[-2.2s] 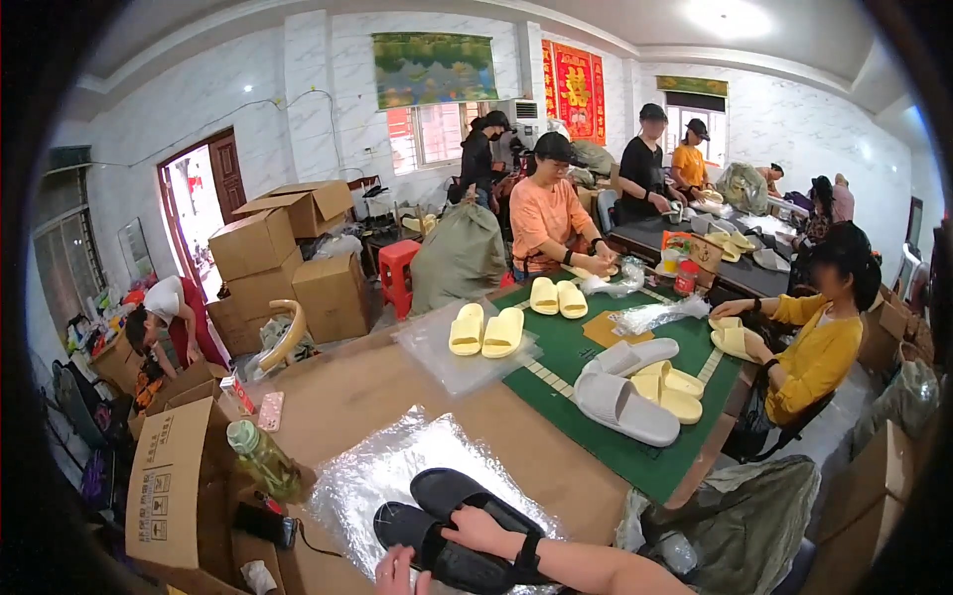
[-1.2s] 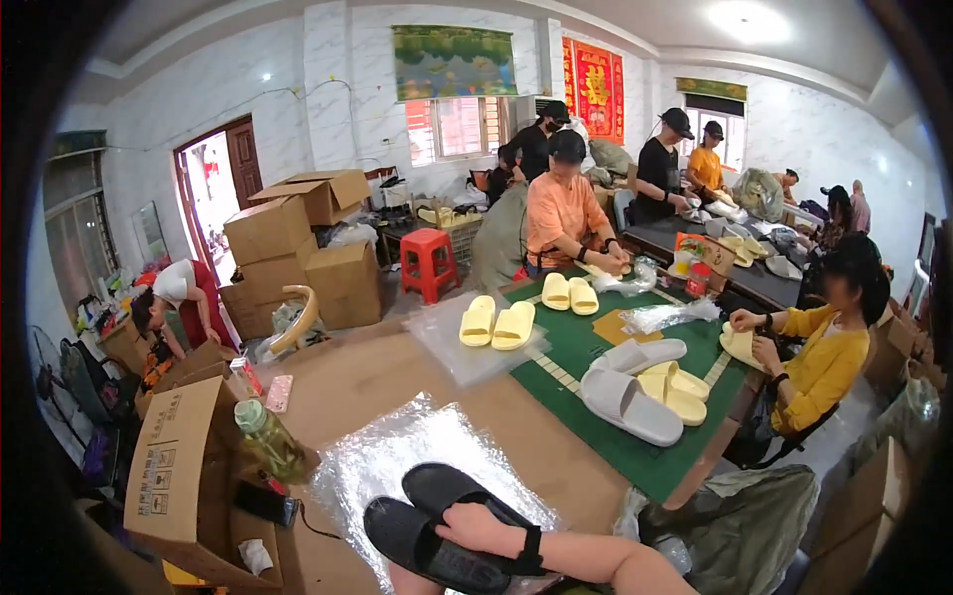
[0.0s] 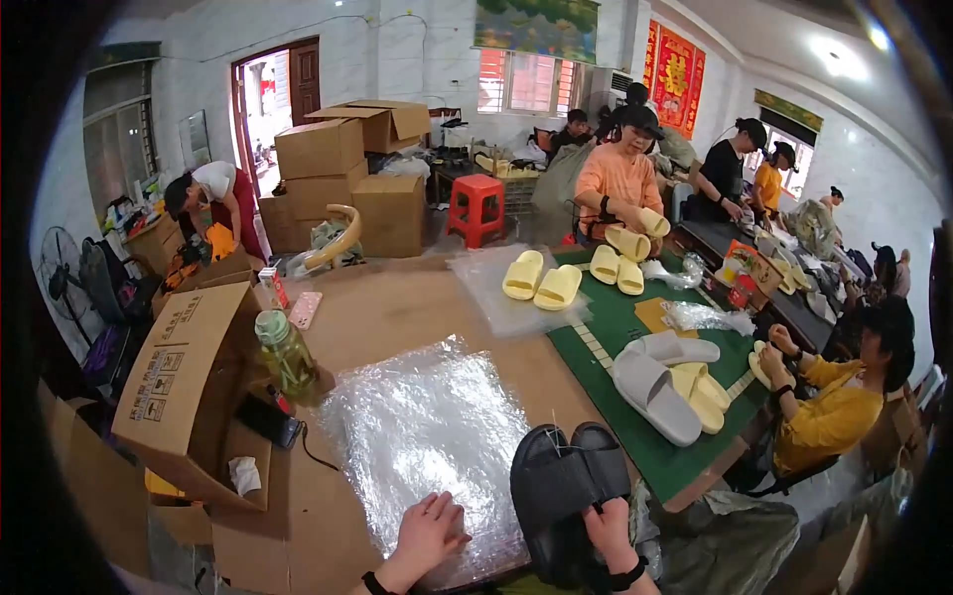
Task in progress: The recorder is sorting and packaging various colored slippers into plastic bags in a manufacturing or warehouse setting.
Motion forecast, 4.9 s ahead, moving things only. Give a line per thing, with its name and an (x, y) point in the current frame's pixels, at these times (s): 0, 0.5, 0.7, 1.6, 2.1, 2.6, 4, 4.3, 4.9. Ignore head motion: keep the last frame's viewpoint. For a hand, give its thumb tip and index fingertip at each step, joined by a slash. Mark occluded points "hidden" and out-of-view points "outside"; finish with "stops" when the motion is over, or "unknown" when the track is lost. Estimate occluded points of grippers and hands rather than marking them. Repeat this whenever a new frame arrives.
pair of black slippers: (570, 498) (596, 500) (606, 490) (538, 525) (469, 499) (452, 438) (453, 458) (449, 453) (446, 447)
clear plastic bag: (432, 454) (431, 466) (425, 468) (442, 472) (451, 475) (455, 483) (433, 469) (424, 469) (413, 467)
left hand: (466, 536)/(459, 510) (456, 502)/(450, 491) (453, 493)/(448, 488) (481, 500)/(479, 494) (493, 512)/(490, 506) (458, 507)/(459, 502) (425, 513)/(389, 477) (420, 509)/(390, 479) (415, 509)/(391, 480)
right hand: (578, 502)/(588, 509) (612, 504)/(609, 490) (626, 505)/(622, 492) (535, 540)/(557, 540) (476, 510)/(486, 507) (435, 442)/(457, 447) (518, 513)/(517, 484) (513, 503)/(521, 489) (497, 508)/(508, 478)

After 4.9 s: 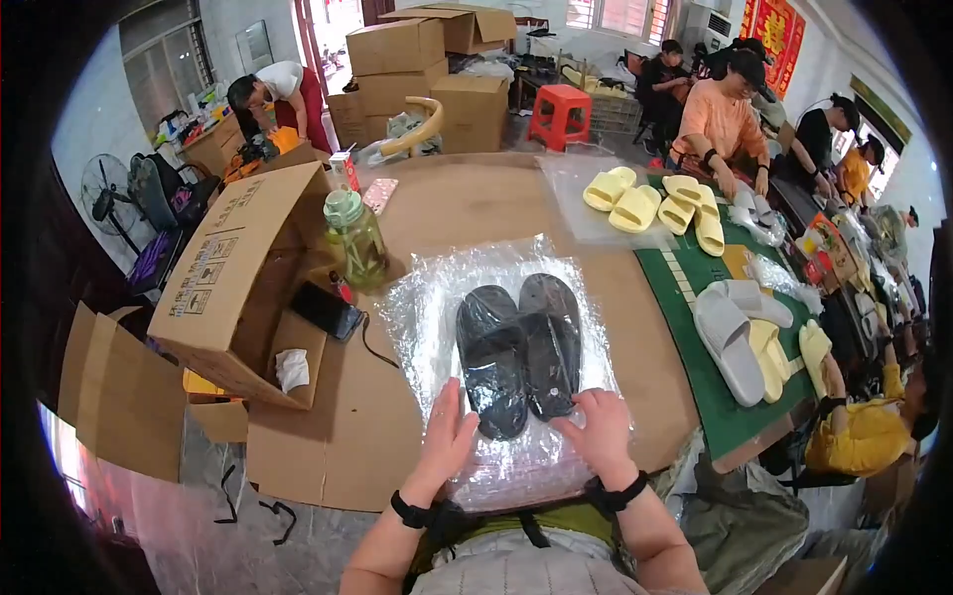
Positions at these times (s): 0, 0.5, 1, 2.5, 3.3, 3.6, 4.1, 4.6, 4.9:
pair of black slippers: (518, 354) (516, 354) (506, 348) (558, 372) (706, 575) (689, 534) hidden hidden hidden
clear plastic bag: (515, 375) (512, 376) (507, 366) (556, 383) (703, 585) (688, 542) hidden hidden hidden
left hand: (473, 418)/(453, 383) (477, 417)/(458, 381) (472, 416)/(451, 383) (472, 417)/(462, 389) (466, 418)/(458, 386) (472, 419)/(463, 387) (471, 421)/(462, 390) (470, 438)/(461, 397) (469, 445)/(458, 399)
right hand: (559, 429)/(576, 398) (523, 354)/(540, 354) (504, 340)/(510, 342) (578, 358)/(587, 361) (729, 541)/(734, 547) (711, 513)/(721, 512) (649, 581)/(641, 583) outside outside

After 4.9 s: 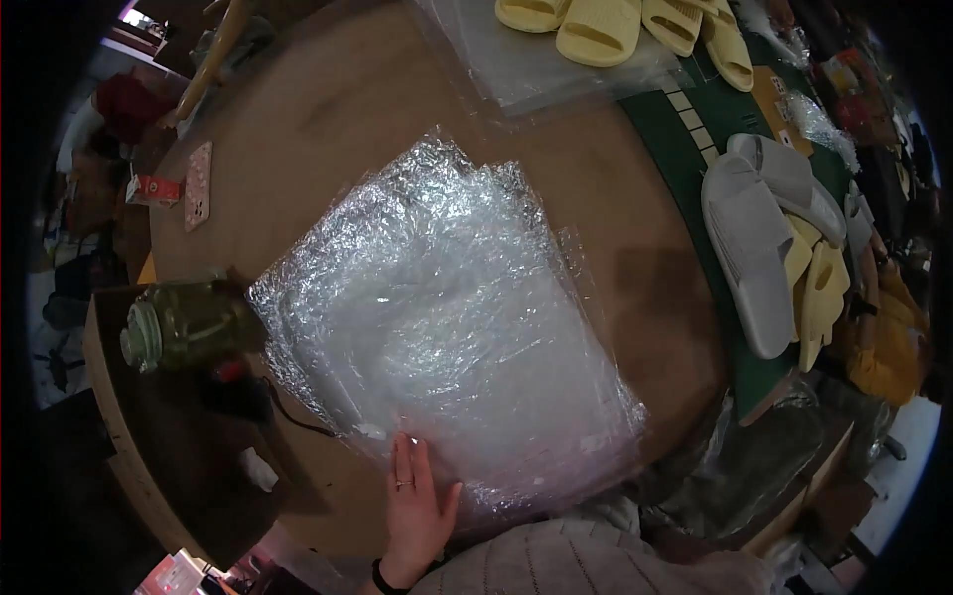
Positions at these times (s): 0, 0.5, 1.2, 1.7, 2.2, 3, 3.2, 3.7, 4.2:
pair of gray slippers: (762, 231) (762, 231) (762, 231) (762, 231) (762, 231) (752, 217) (755, 211) (676, 330) (703, 331)
clear plastic bag: (462, 335) (462, 335) (462, 335) (462, 335) (462, 335) (462, 335) (462, 335) (462, 335) (474, 360)
left hand: (455, 487)/(419, 445) (465, 500)/(421, 448) (470, 485)/(428, 438) (469, 463)/(422, 423) (457, 452)/(411, 412) (464, 463)/(421, 424) (465, 460)/(419, 422) (465, 458)/(423, 422) (484, 477)/(475, 457)
right hand: (641, 531)/(641, 532) (636, 553)/(637, 548) (635, 505)/(637, 496) (623, 468)/(620, 461) (672, 474)/(670, 460) (751, 214)/(797, 167) (759, 200)/(767, 179) (687, 315)/(705, 301) (721, 339)/(731, 338)

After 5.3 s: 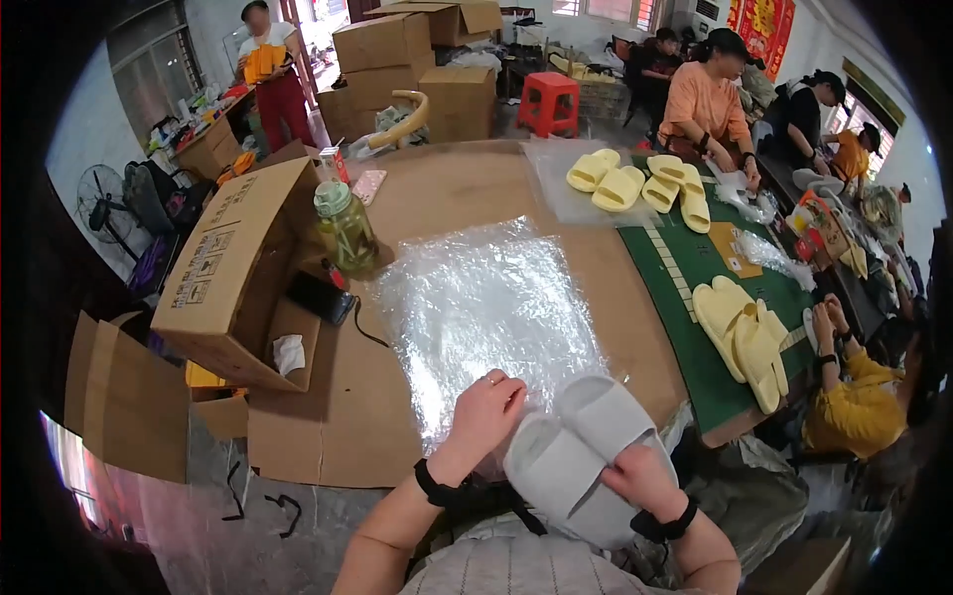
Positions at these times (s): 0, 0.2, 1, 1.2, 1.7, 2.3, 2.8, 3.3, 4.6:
pair of gray slippers: (588, 458) (579, 467) (523, 338) (523, 335) (519, 343) (523, 346) (545, 347) (672, 424) hidden
clear plastic bag: (499, 345) (505, 347) (510, 356) (507, 354) (510, 358) (515, 358) (539, 361) (664, 434) hidden
left hand: (522, 393)/(521, 389) (528, 397)/(528, 392) (542, 444)/(550, 435) (509, 425)/(517, 409) (485, 397)/(455, 346) (488, 397)/(447, 349) (477, 393)/(444, 354) (468, 397)/(442, 354) (491, 400)/(456, 357)
right hand: (597, 480)/(602, 466) (594, 467)/(603, 457) (525, 342)/(538, 344) (517, 351)/(539, 317) (554, 411)/(549, 370) (523, 348)/(546, 344) (542, 337)/(553, 343) (692, 433)/(691, 435) (763, 379)/(770, 364)

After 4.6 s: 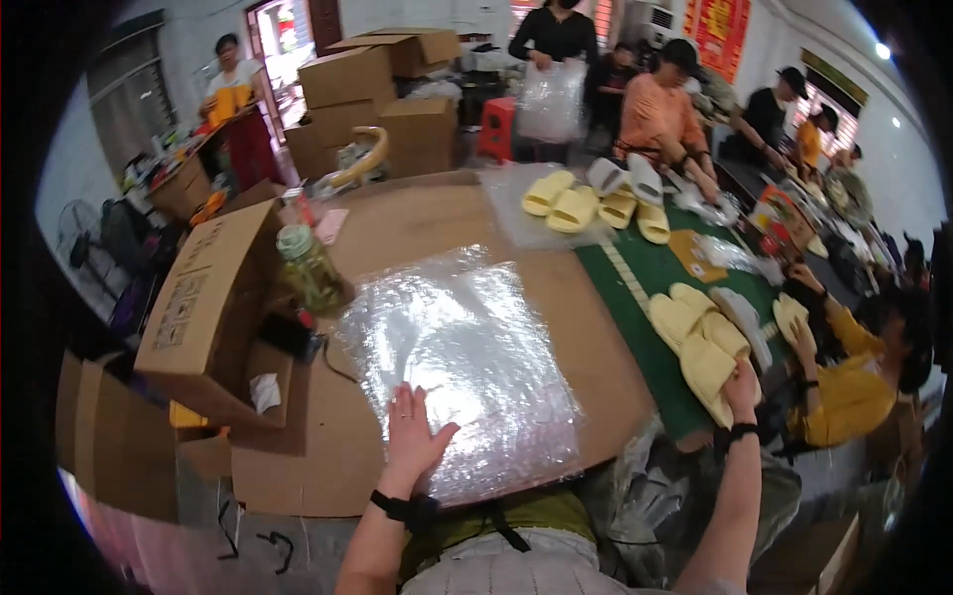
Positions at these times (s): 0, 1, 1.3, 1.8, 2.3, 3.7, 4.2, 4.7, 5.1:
pair of yellow slippers: (718, 369) (499, 390) (537, 379) (598, 412) (549, 458) (479, 377) (462, 360) stops
left hand: (457, 426)/(420, 388) (453, 442)/(423, 402) (456, 448)/(434, 407) (463, 443)/(456, 414) (457, 410)/(455, 403) (507, 450)/(520, 434) (445, 458)/(443, 432) (432, 459)/(432, 460) (401, 445)/(406, 443)
right hand: (733, 375)/(738, 360) (502, 388)/(510, 375) (547, 374)/(556, 373) (616, 416)/(618, 402) (570, 465)/(564, 442) (481, 382)/(487, 384) (466, 418)/(471, 385) (584, 408)/(582, 408) (569, 401)/(567, 399)

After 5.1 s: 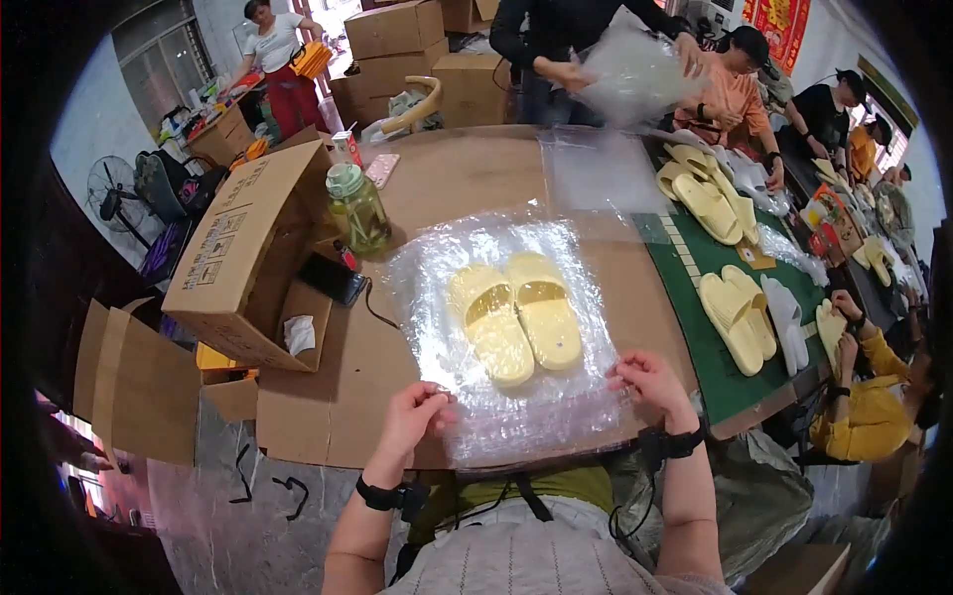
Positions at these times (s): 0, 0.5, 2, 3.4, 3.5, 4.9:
pair of yellow slippers: (517, 317) (513, 314) (509, 315) (506, 315) (511, 315) (536, 320)
left hand: (442, 396)/(447, 395) (439, 404)/(434, 386) (490, 380)/(474, 342) (434, 342)/(439, 334) (435, 341)/(441, 335) (458, 353)/(452, 338)
right hand: (618, 369)/(616, 368) (608, 389)/(605, 376) (503, 322)/(527, 320) (502, 303)/(514, 313) (504, 304)/(515, 313) (531, 315)/(544, 321)

